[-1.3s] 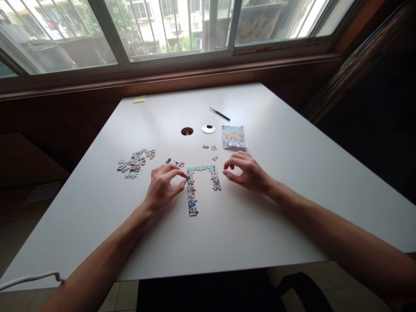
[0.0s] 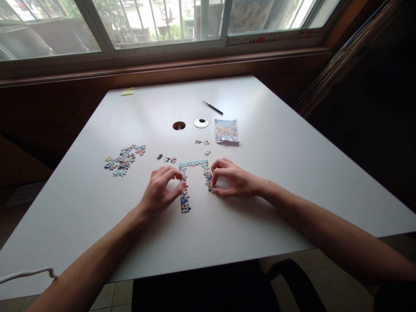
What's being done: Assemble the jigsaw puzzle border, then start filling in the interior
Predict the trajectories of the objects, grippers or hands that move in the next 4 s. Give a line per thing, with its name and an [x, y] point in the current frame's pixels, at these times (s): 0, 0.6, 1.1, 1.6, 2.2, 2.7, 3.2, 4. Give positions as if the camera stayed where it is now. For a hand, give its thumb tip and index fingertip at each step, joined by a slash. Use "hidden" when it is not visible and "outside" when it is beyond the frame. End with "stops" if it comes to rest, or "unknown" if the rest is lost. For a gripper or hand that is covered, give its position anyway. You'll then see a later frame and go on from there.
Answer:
pale multicolored puzzle piece: [208, 153] [208, 153] [208, 153] [208, 153] [208, 153] [208, 153] [219, 159] [216, 163]
pinkish red puzzle piece: [173, 160] [173, 160] [173, 160] [173, 160] [169, 171] [169, 172] hidden hidden
left hand: [183, 183]/[181, 182] [182, 181]/[181, 183] [182, 181]/[181, 183] [159, 166]/[162, 164] [165, 172]/[170, 166] [169, 173]/[169, 172] stops
right hand: [216, 191]/[215, 187] [216, 190]/[214, 186] [215, 188]/[213, 189] [220, 171]/[223, 172] [220, 169]/[225, 169] [222, 163]/[223, 163] [220, 160]/[220, 162] [222, 166]/[222, 166]

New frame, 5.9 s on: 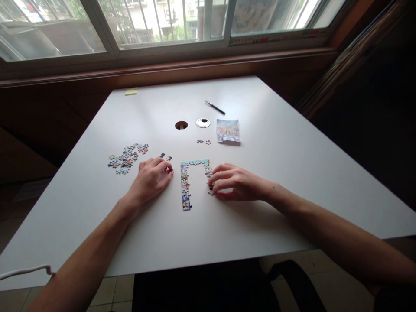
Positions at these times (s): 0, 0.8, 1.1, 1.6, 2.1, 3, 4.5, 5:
pinkish red puzzle piece: hidden [171, 172] [170, 172] [172, 169] [194, 191] [217, 198] stops
left hand: [171, 172]/[172, 171] [168, 172]/[168, 172] [169, 173]/[171, 173] [169, 172]/[171, 170] [191, 189]/[195, 189] [188, 186]/[189, 186] stops
right hand: [218, 196]/[217, 197] [219, 185]/[217, 188] [219, 183]/[218, 187] [219, 183]/[218, 186] [211, 191]/[207, 188] [220, 199]/[219, 197] [218, 199]/[217, 196] [218, 200]/[215, 196]

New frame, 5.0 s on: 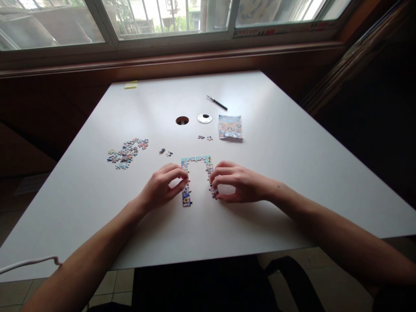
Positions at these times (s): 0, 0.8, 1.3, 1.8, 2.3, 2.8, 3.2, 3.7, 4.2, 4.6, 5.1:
blue corner puzzle piece: [201, 137] [201, 137] [201, 137] [201, 137] [201, 137] [201, 137] [201, 137] [201, 137] [199, 137] [198, 137] [229, 174]
left hand: [186, 181]/[187, 182] [186, 181]/[187, 182] [187, 182]/[188, 183] [184, 179]/[185, 180] [172, 171]/[174, 171] [153, 162]/[155, 160] [159, 159]/[160, 149] [164, 158]/[170, 149] stops
right hand: [219, 197]/[216, 193] [218, 196]/[216, 194] [218, 197]/[219, 197] [221, 187]/[219, 191] [229, 159]/[225, 158] [230, 159]/[226, 158] [230, 160]/[226, 159] [226, 155]/[224, 154] [203, 136]/[202, 137] [202, 139]/[195, 134] [229, 171]/[225, 169]

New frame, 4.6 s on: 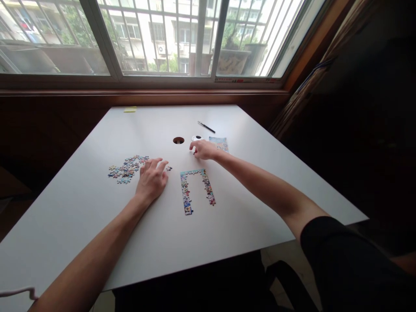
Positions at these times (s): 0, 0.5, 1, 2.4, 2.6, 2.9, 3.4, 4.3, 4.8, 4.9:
blue corner puzzle piece: [194, 154] [224, 182] [218, 201] [212, 208] stops
left hand: [164, 173]/[168, 164] [165, 173]/[169, 165] [165, 173]/[169, 167] [166, 174]/[170, 169] [166, 174]/[170, 169] [166, 173]/[170, 169] [166, 174]/[170, 170] [165, 174]/[170, 169] [187, 217]/[188, 182] [188, 217]/[188, 183]
right hand: [197, 156]/[190, 152] [223, 181]/[219, 179] [221, 207]/[218, 204] [220, 210]/[220, 212] [220, 210]/[220, 211] [220, 209]/[221, 211] [219, 209]/[220, 211] [220, 205]/[217, 207] [213, 206]/[207, 177] [212, 205]/[206, 175]

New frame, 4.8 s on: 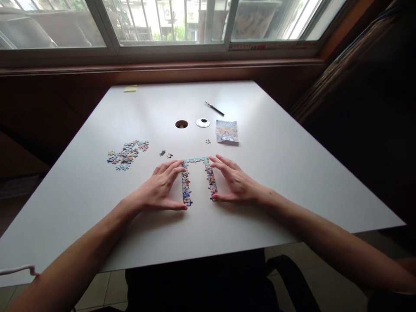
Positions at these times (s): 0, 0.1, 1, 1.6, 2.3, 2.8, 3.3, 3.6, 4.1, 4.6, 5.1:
blue and cream puzzle piece: [208, 141] [208, 141] [208, 141] [208, 141] [208, 141] [208, 141] [208, 141] [208, 141] [209, 141] [209, 142] [197, 160]
left hand: [185, 208]/[188, 172] [186, 208]/[188, 172] [187, 204]/[188, 172] [186, 202]/[189, 171] [187, 202]/[189, 170] [188, 202]/[189, 171] [187, 200]/[189, 171] [186, 194]/[188, 168] [157, 161]/[159, 152] [159, 161]/[162, 155] [180, 172]/[180, 172]
right hand: [214, 198]/[209, 167] [213, 196]/[208, 164] [212, 195]/[208, 165] [213, 197]/[209, 163] [215, 200]/[207, 160] [215, 199]/[206, 160] [215, 192]/[209, 161] [214, 146]/[209, 145] [210, 139]/[209, 142] [210, 143]/[209, 145] [199, 157]/[198, 156]

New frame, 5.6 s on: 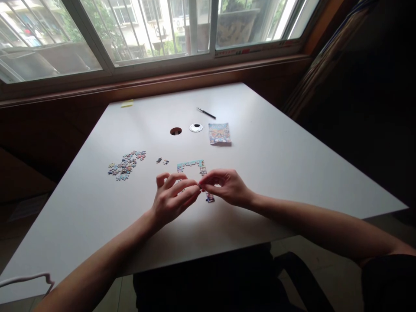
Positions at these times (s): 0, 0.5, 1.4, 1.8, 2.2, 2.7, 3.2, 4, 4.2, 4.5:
blue and cream puzzle piece: [200, 186] [204, 197] [206, 200] stops
dark puzzle piece: [159, 160] [159, 160] [159, 160] [159, 160] [159, 160] [159, 160] [155, 167] [177, 177] [198, 197] [200, 200]
left hand: [194, 192]/[197, 190] [200, 199]/[204, 199] [202, 202]/[206, 201] [202, 202]/[206, 202] [203, 205]/[207, 201] [157, 166]/[157, 159] [157, 169]/[158, 168] [173, 180]/[177, 179] [191, 201]/[198, 200] [196, 206]/[201, 206]
right hand: [202, 189]/[200, 185] [216, 194]/[211, 199] [216, 198]/[212, 203] [215, 198]/[212, 203] [216, 198]/[213, 203] [215, 200]/[217, 203] [214, 198]/[216, 202] [213, 201]/[210, 204] stops

